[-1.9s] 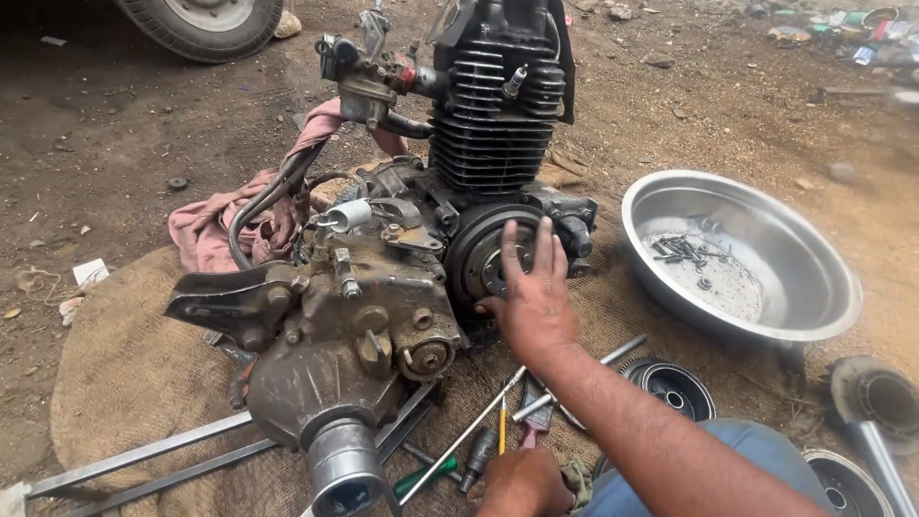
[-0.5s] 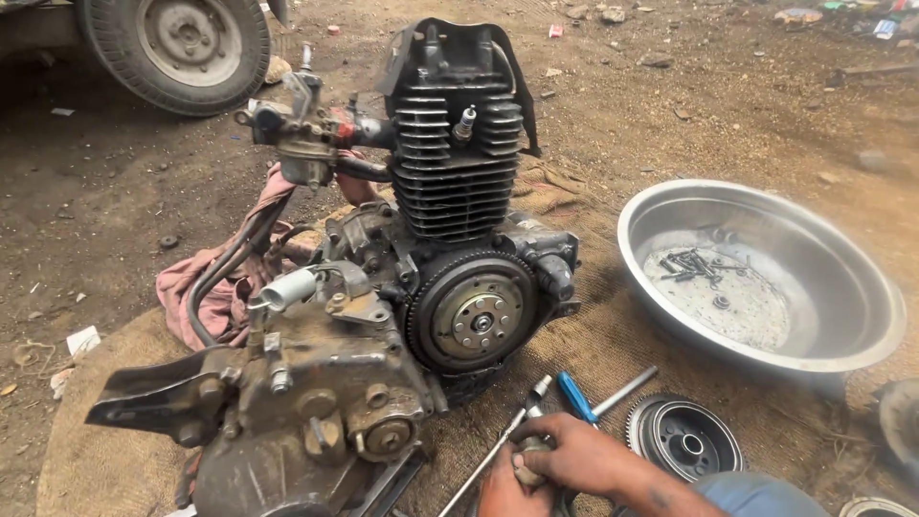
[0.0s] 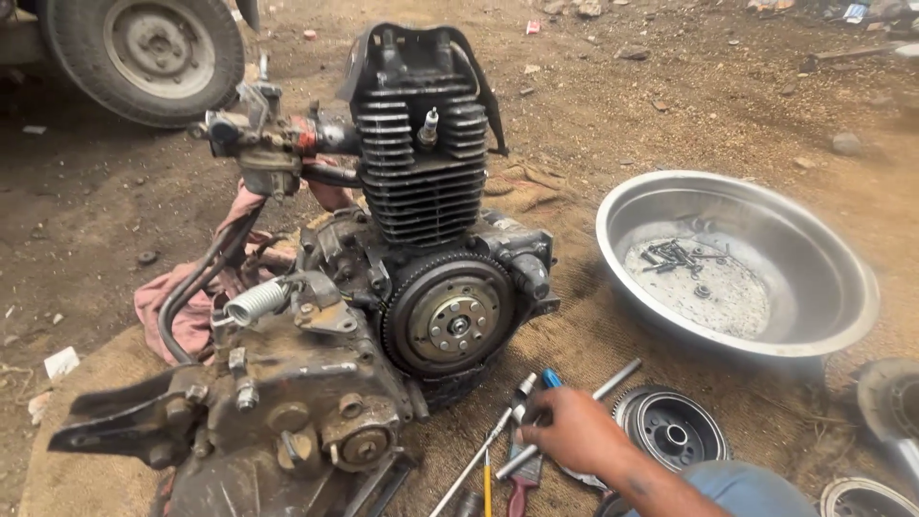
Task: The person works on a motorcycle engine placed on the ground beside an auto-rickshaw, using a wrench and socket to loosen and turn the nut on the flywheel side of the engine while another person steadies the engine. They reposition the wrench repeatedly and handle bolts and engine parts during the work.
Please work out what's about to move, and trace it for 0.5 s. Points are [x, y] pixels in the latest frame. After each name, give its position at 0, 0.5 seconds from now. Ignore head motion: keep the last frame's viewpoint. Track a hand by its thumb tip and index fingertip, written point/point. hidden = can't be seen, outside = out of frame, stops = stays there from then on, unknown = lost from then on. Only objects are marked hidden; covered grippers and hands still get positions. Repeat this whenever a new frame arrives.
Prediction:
right hand: [519, 432]/[527, 421] [514, 441]/[524, 440]

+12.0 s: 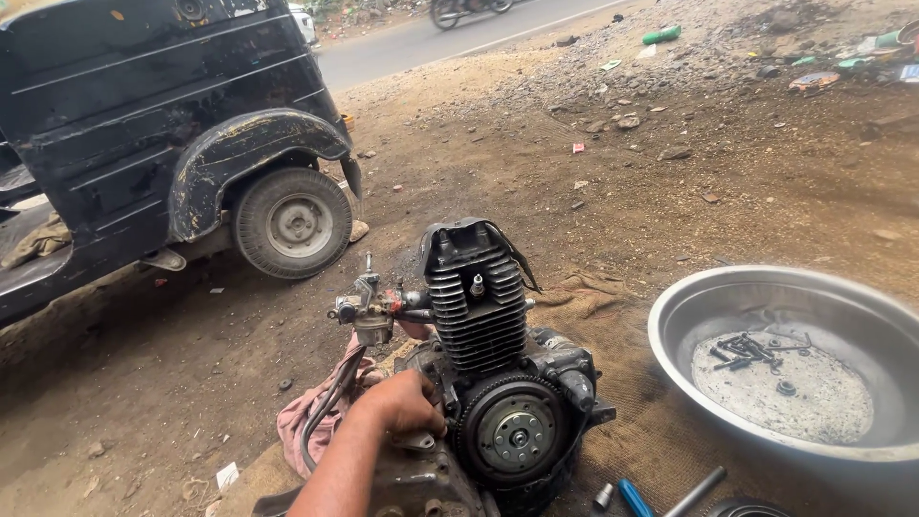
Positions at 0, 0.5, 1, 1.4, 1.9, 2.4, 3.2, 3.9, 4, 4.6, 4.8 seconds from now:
small open-ended wrench: hidden hidden hidden hidden hidden outside [548, 474] [522, 474] [521, 476] [545, 471] hidden
left hand: [437, 433]/[430, 420] [441, 438]/[432, 422] [444, 428]/[433, 409] [455, 426]/[435, 407] [454, 429]/[434, 407] [464, 429]/[445, 402] [460, 428]/[442, 401] [458, 430]/[440, 404] [459, 429]/[440, 404] [459, 428]/[442, 399] [459, 422]/[438, 400]

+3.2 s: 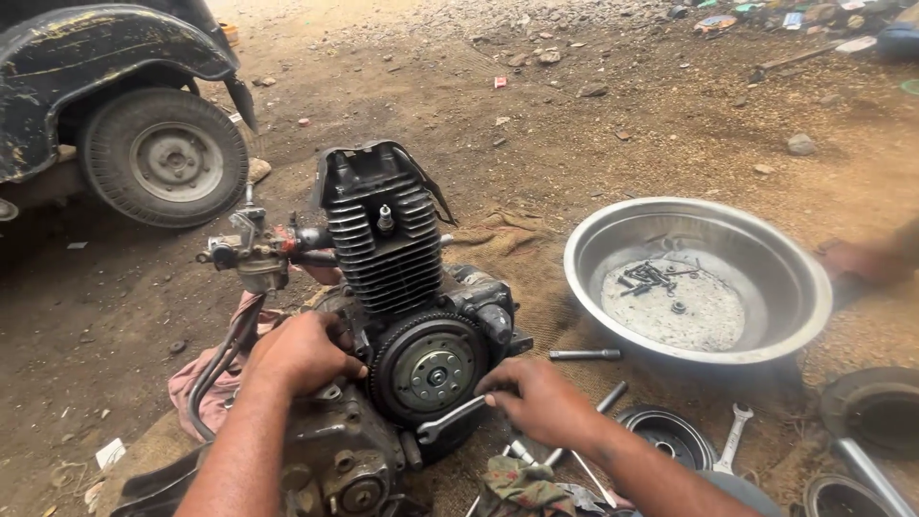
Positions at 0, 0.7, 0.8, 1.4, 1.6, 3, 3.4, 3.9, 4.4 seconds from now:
large open-ended wrench: [734, 438] [734, 438] [734, 438] [734, 438] [734, 438] [439, 402] [447, 390] [456, 392] [449, 378]
small open-ended wrench: [459, 414] [434, 417] [433, 419] [458, 410] hidden hidden hidden hidden [561, 483]
toothed flywheel with brass-coloured hub: [435, 373] [435, 373] [435, 373] [435, 373] [435, 373] [435, 373] [435, 373] [432, 356] [428, 355]
left hand: [360, 376]/[342, 350] [359, 377]/[339, 353] [360, 377]/[340, 353] [362, 375]/[345, 349] [363, 370]/[343, 351] [355, 372]/[336, 352] [426, 373]/[411, 355] [450, 401]/[446, 406] [427, 393]/[431, 390]
right hand: [491, 401]/[486, 394] [454, 404]/[448, 401] [452, 405]/[447, 401] [484, 392]/[484, 380] [592, 416]/[579, 397] [468, 382]/[461, 372] [467, 383]/[458, 373] [462, 320]/[463, 300] [411, 318]/[414, 306]

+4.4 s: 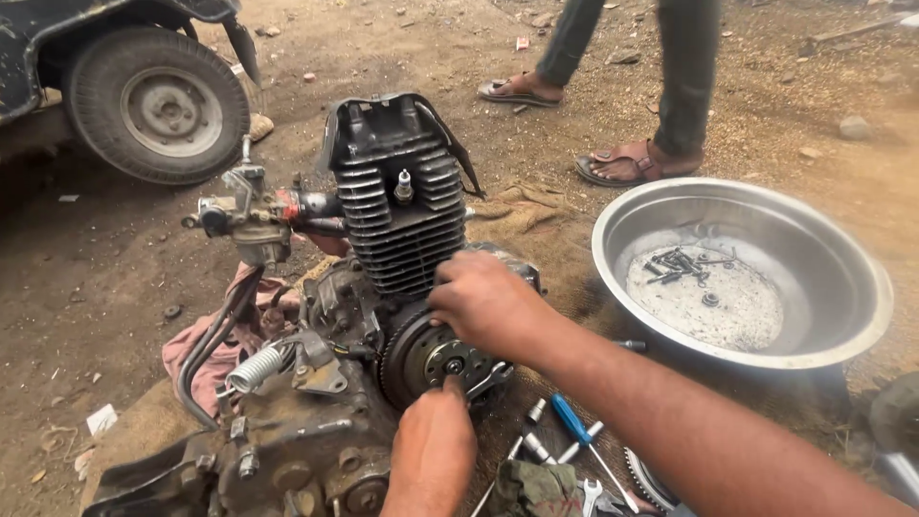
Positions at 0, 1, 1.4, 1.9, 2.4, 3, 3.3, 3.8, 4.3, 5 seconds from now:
large open-ended wrench: [474, 389] [471, 391] [471, 383] [466, 381] [462, 378] [464, 387] [468, 386] hidden hidden [471, 420]
toothed flywheel with brass-coloured hub: [451, 362] [443, 366] [420, 367] [398, 374] [455, 354] [455, 354] [455, 354] [473, 345] [473, 346] [466, 357]
left hand: [449, 407]/[452, 401] [459, 405]/[453, 401] [444, 406]/[443, 392] [439, 384]/[441, 382] [441, 401]/[439, 394] [442, 397]/[436, 396] [428, 374]/[430, 359] [452, 361]/[460, 311] [435, 361]/[453, 308] [443, 359]/[455, 306]
right hand: [435, 321]/[438, 307] [433, 327]/[427, 325] [418, 337]/[412, 334] [408, 359]/[401, 352] [422, 349]/[420, 327] [474, 385]/[470, 386] [474, 388]/[466, 390] [466, 383]/[455, 379] [462, 379]/[450, 382] [484, 401]/[475, 403]

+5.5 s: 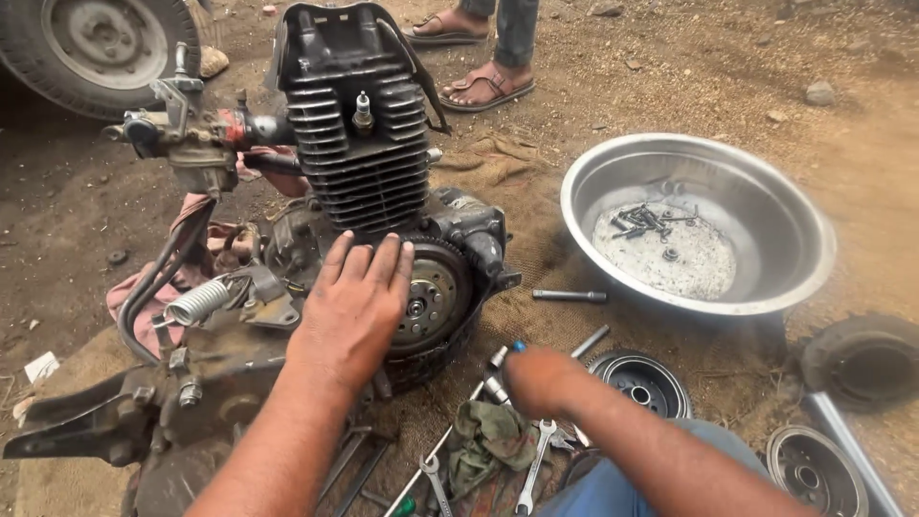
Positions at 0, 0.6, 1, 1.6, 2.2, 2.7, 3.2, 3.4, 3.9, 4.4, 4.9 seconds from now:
small open-ended wrench: [536, 467] [522, 441] [513, 421] [410, 323] [406, 324] [404, 329] [407, 332] [406, 333] [404, 330] [408, 326] [403, 334]
green rag: [488, 441] [490, 434] [471, 417] [500, 398] stops
toothed flywheel with brass-coloured hub: [416, 303] [416, 303] [416, 303] [416, 303] [416, 303] [425, 294] [436, 293] [434, 295] stops
left hand: [383, 293]/[403, 242] [375, 288]/[395, 233] [382, 293]/[404, 237] [386, 318]/[407, 235] [387, 315]/[405, 239] [389, 295]/[420, 229] [415, 277]/[446, 242] [417, 279]/[449, 251] [390, 298]/[418, 231] stops
right hand: [529, 412]/[529, 408] [547, 437]/[540, 432] [523, 417]/[498, 401] [399, 341]/[395, 322] [401, 336]/[397, 344] [405, 336]/[402, 347] [404, 341]/[399, 348] [401, 342]/[395, 348] [400, 340]/[394, 349] [398, 335]/[395, 353] [393, 356]/[392, 360]

